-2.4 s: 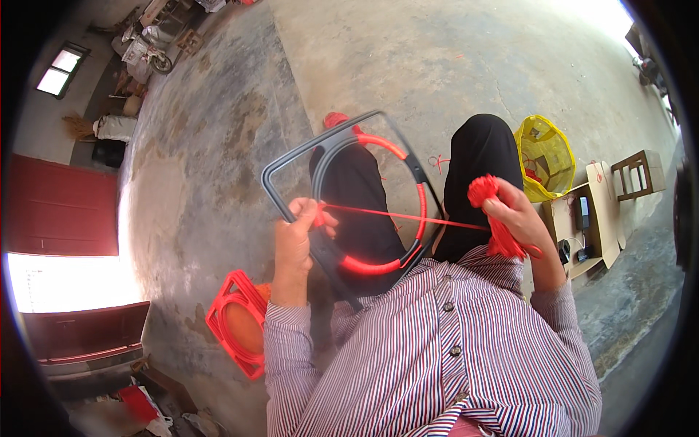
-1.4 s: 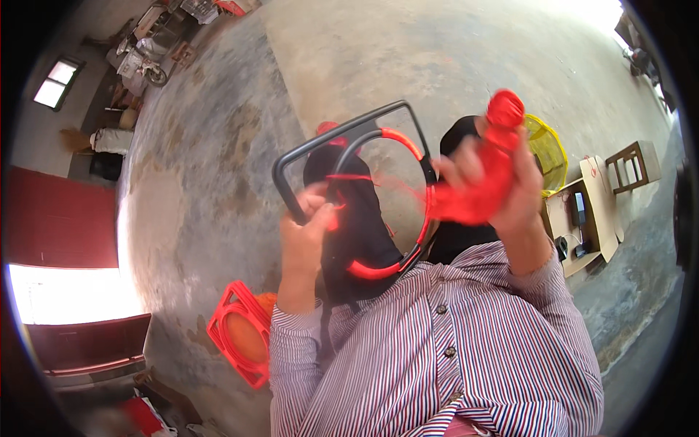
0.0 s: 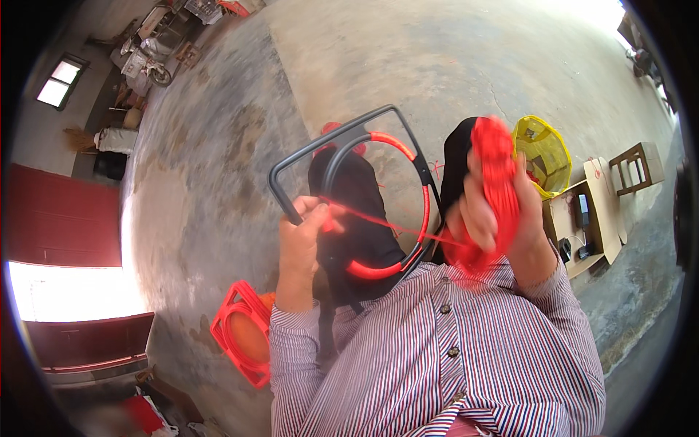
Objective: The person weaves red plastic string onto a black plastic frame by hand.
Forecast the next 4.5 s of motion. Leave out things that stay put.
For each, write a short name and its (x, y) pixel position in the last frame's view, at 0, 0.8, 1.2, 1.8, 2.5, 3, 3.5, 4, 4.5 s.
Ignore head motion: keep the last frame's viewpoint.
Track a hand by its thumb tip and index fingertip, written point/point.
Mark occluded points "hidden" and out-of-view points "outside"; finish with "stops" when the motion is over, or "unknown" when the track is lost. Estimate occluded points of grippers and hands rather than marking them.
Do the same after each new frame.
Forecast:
black plastic frame with inner ring: (358, 205) (375, 198) (371, 195) (372, 198) (374, 197) (366, 199) (381, 195) (381, 197) (355, 198)
bundle of red plastic string: (491, 197) (341, 173) (440, 159) (388, 177) (398, 145) (447, 210) (366, 169) (346, 199) (461, 185)
left hand: (324, 204)/(322, 193) (355, 206)/(344, 174) (343, 204)/(338, 189) (342, 199)/(346, 198) (352, 199)/(333, 172) (313, 196)/(343, 200) (350, 206)/(373, 200) (333, 203)/(366, 197) (299, 209)/(337, 199)
right hand: (522, 169)/(466, 171) (383, 180)/(381, 172) (475, 135)/(449, 120) (381, 180)/(385, 167) (446, 127)/(428, 114) (448, 189)/(437, 187) (366, 182)/(376, 173) (398, 208)/(386, 183) (497, 147)/(463, 135)

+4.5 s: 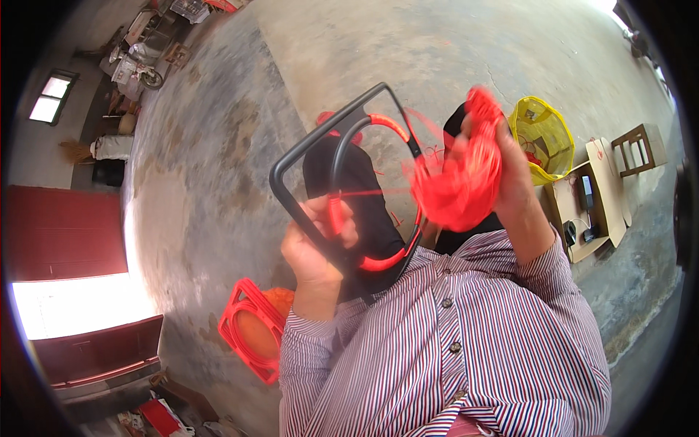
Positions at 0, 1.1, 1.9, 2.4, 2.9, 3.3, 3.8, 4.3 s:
black plastic frame with inner ring: (353, 189) (382, 183) (375, 181) (399, 182) (367, 182) (375, 177) (347, 191) (359, 185)
bundle of red plastic string: (464, 173) (348, 187) (391, 175) (367, 195) (436, 160) (412, 179) (526, 142) (448, 224)
left hand: (295, 204)/(334, 191) (357, 202)/(368, 185) (347, 199)/(371, 199) (342, 199)/(383, 190) (320, 202)/(345, 186) (334, 193)/(368, 202) (303, 204)/(329, 210) (335, 205)/(354, 181)
right hand: (501, 131)/(464, 119) (394, 208)/(379, 163) (380, 172)/(388, 152) (415, 189)/(397, 161) (487, 142)/(461, 119) (418, 168)/(414, 152) (531, 127)/(514, 125) (430, 214)/(435, 197)

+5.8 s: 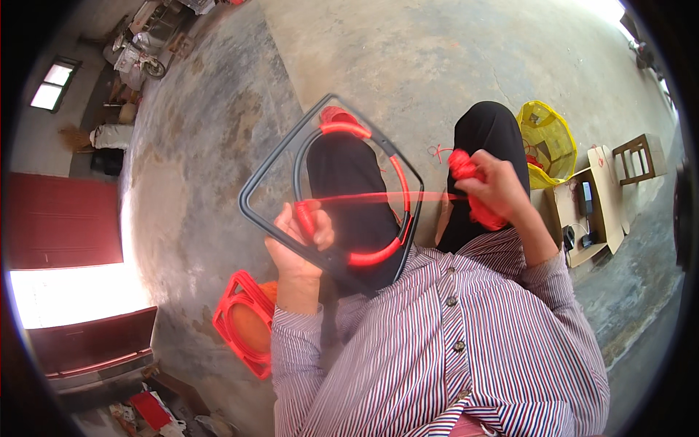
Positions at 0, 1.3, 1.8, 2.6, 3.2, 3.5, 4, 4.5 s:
black plastic frame with inner ring: (336, 194) (391, 176) (353, 188) (373, 175) (383, 170) (376, 174) (376, 175) (380, 178)
bundle of red plastic string: (478, 191) (381, 183) (480, 184) (427, 186) (410, 194) (408, 221) (435, 210) (435, 212)
left hand: (286, 203)/(313, 204) (349, 195)/(368, 181) (303, 205)/(330, 195) (342, 194)/(367, 184) (350, 196)/(376, 186) (339, 193)/(364, 174) (337, 182)/(368, 189) (343, 184)/(368, 205)
right hand: (466, 183)/(471, 168) (421, 197)/(415, 149) (478, 160)/(475, 163) (402, 183)/(401, 168) (382, 168)/(384, 170) (390, 236)/(406, 222) (408, 192)/(418, 208) (406, 186)/(415, 201)

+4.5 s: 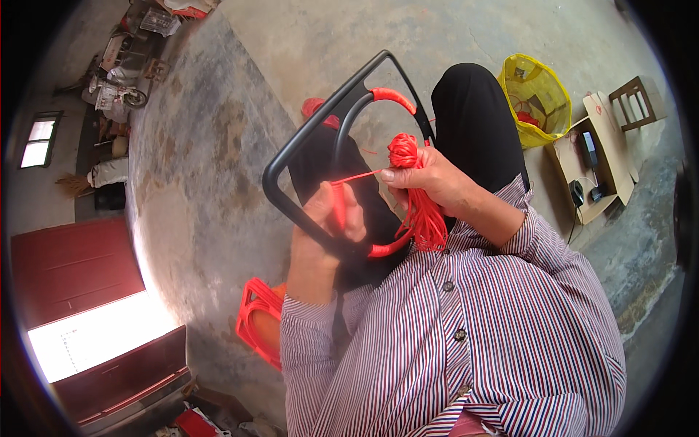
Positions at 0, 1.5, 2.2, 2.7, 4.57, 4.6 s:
black plastic frame with inner ring: (355, 169) (407, 163) (361, 166) (326, 184) (328, 180) (331, 176)
bundle of red plastic string: (418, 194) (372, 193) (333, 186) (509, 135) (449, 95) (476, 94)
left hand: (317, 183)/(348, 199) (331, 178)/(393, 184) (335, 195)/(347, 175) (279, 215)/(297, 197) (301, 202)/(324, 176) (295, 202)/(319, 179)
right hand: (382, 172)/(396, 186) (375, 169)/(345, 153) (382, 188)/(366, 141) (512, 91)/(496, 91) (486, 66)/(437, 60) (501, 68)/(453, 61)

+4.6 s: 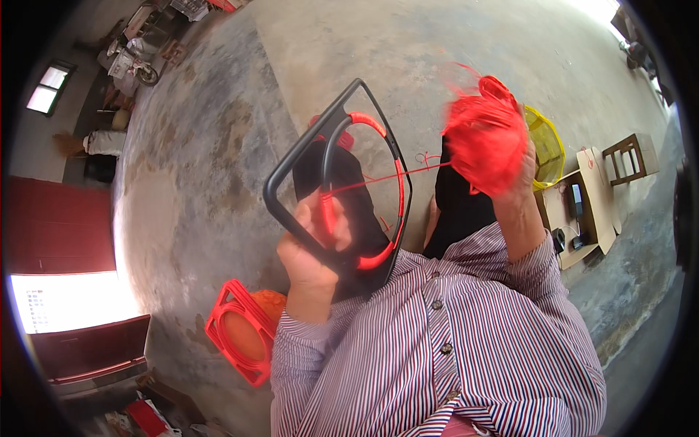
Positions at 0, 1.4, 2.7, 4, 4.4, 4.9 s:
black plastic frame with inner ring: (343, 188) (377, 177) (400, 183) (393, 177) (363, 179) (357, 180)
bundle of red plastic string: (487, 137) (361, 187) (367, 214) (340, 167) (341, 206) (434, 138)
left hand: (304, 206)/(331, 189) (350, 203)/(359, 186) (336, 199)/(368, 184) (348, 207)/(383, 197) (338, 216)/(343, 190) (318, 211)/(343, 184)
right hand: (513, 118)/(473, 105) (409, 196)/(398, 160) (396, 195)/(375, 166) (362, 167)/(353, 163) (391, 197)/(370, 165) (487, 116)/(466, 108)

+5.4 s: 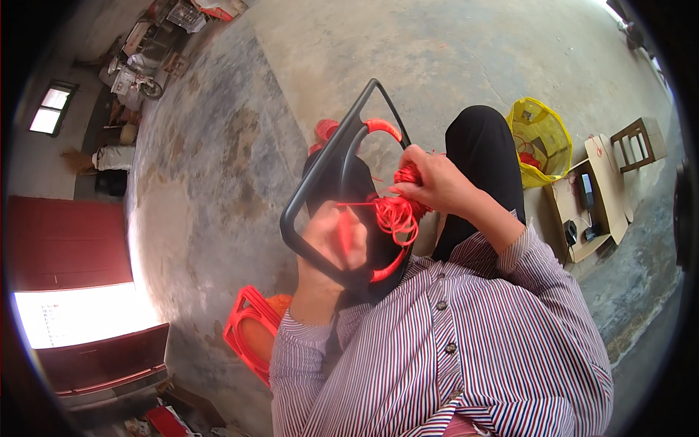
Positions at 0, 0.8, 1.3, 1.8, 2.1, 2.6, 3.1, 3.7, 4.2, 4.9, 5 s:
black plastic frame with inner ring: (355, 193) (414, 191) (362, 192) (343, 192) (334, 203) (366, 196) (338, 199) (321, 210) (320, 217) (397, 190) (405, 193)
bundle of red plastic string: (402, 205) (347, 220) (332, 210) (437, 198) (427, 201) (345, 183) (322, 208) (519, 104) (526, 148) (349, 197) (357, 225)
left hand: (326, 204)/(353, 212) (326, 219)/(397, 213) (326, 223)/(344, 194) (321, 215)/(328, 190) (300, 226)/(310, 212) (327, 230)/(359, 208) (328, 224)/(330, 202) (288, 233)/(293, 209) (277, 231)/(303, 219) (317, 217)/(379, 216) (321, 212)/(384, 209)
right hand: (398, 189)/(407, 168) (367, 205)/(344, 217) (384, 240)/(365, 201) (446, 148)/(411, 154) (422, 163)/(409, 166) (343, 166)/(340, 166) (381, 223)/(361, 188) (558, 124)/(524, 91) (534, 135)/(513, 120) (361, 182)/(359, 178) (368, 205)/(368, 203)

